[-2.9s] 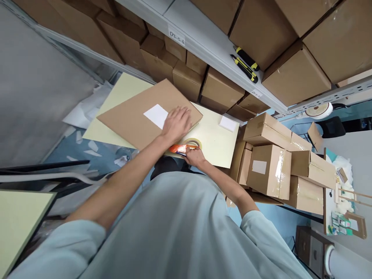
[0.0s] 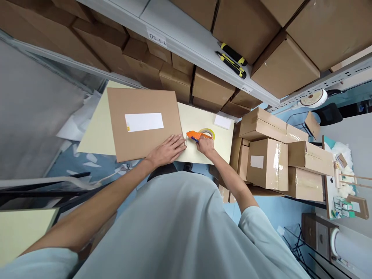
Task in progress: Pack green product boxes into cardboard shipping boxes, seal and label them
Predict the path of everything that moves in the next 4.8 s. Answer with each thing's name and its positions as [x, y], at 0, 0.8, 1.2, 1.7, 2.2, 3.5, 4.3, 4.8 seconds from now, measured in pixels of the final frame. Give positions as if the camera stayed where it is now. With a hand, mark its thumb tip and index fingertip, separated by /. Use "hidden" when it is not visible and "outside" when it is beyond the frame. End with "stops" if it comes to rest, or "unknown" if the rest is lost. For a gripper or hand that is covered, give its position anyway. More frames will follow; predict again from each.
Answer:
brown cardboard shipping box with white label: [145, 123] [143, 125] [126, 121] [126, 121] [126, 121] [149, 122] [145, 120] [141, 127]
orange and blue tape dispenser: hidden [208, 118] [186, 89] [175, 20] [174, 16] hidden [181, 27] [181, 27]
left hand: [180, 152]/[189, 148] [177, 152]/[185, 150] [171, 108]/[177, 95] [173, 56]/[181, 38] [177, 69]/[182, 54] [179, 145]/[180, 134] [171, 126]/[168, 113] [168, 94]/[163, 89]

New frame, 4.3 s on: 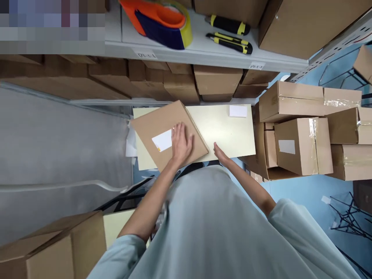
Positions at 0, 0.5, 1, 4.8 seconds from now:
brown cardboard shipping box with white label: [169, 135] [169, 141] [192, 128] [246, 197]
left hand: [190, 134]/[184, 122] [177, 103]/[171, 98] [156, 135]/[153, 131] [256, 196]/[252, 191]
right hand: [214, 141]/[212, 143] [209, 144]/[199, 147] [219, 132]/[224, 124] [282, 237]/[272, 224]

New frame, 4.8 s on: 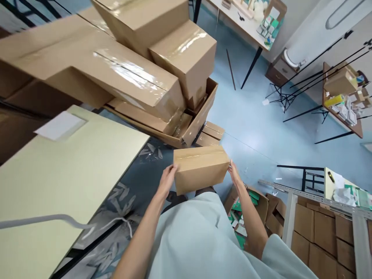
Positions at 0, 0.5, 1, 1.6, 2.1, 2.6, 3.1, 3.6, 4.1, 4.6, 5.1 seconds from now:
brown cardboard shipping box with white label: [201, 168] [228, 153] [228, 150] [225, 131] [217, 118] stops
left hand: [176, 166]/[176, 166] [213, 152]/[211, 150] [215, 146]/[215, 145] [211, 131]/[211, 129] [206, 137]/[203, 136] [202, 139]/[199, 136] [192, 141]/[191, 139] [95, 201]/[103, 195] outside unknown

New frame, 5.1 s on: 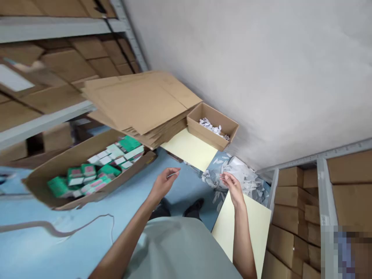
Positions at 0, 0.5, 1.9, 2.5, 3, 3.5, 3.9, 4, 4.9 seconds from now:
green product box with pink picture: [74, 176] [74, 176] [74, 176] [74, 176] [74, 176] [59, 183] [60, 186] [50, 188] outside
left hand: [180, 171]/[176, 174] [61, 208]/[72, 209] outside outside [35, 192]/[40, 192] [47, 186]/[49, 189] [19, 198]/[29, 197] [6, 202]/[16, 201] outside
right hand: [226, 176]/[222, 173] [125, 193]/[135, 185] outside outside [33, 177]/[44, 175] unknown

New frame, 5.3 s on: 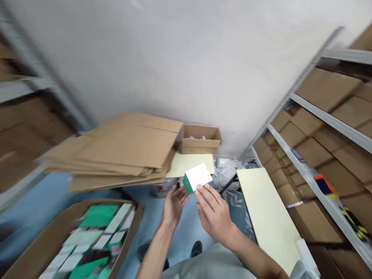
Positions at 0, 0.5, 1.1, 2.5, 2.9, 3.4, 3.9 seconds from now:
green product box with pink picture: [197, 178] [258, 175] [265, 182] [261, 196] [265, 197] [274, 200] [274, 195]
left hand: [177, 186]/[183, 186] [245, 161]/[248, 163] [262, 157]/[264, 161] [278, 182]/[272, 184] [273, 182]/[266, 186] [277, 190]/[272, 191] [276, 187]/[272, 190]
right hand: [200, 205]/[193, 191] [268, 193]/[280, 181] [273, 190]/[278, 194] [278, 204]/[274, 204] [286, 201]/[284, 201] [294, 194]/[291, 196] [299, 195]/[295, 195]

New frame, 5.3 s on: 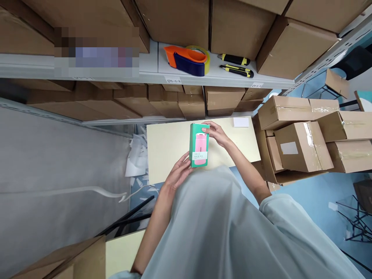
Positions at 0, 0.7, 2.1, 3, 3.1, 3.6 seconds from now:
left hand: [191, 160]/[192, 151] [186, 160]/[192, 152] [193, 166]/[193, 157] [191, 167]/[192, 156] [193, 165]/[189, 154] [189, 166]/[193, 160]
right hand: [201, 130]/[202, 126] [204, 131]/[200, 123] [197, 137]/[200, 131] [202, 138]/[201, 128] [201, 137]/[203, 128] [206, 135]/[202, 124]

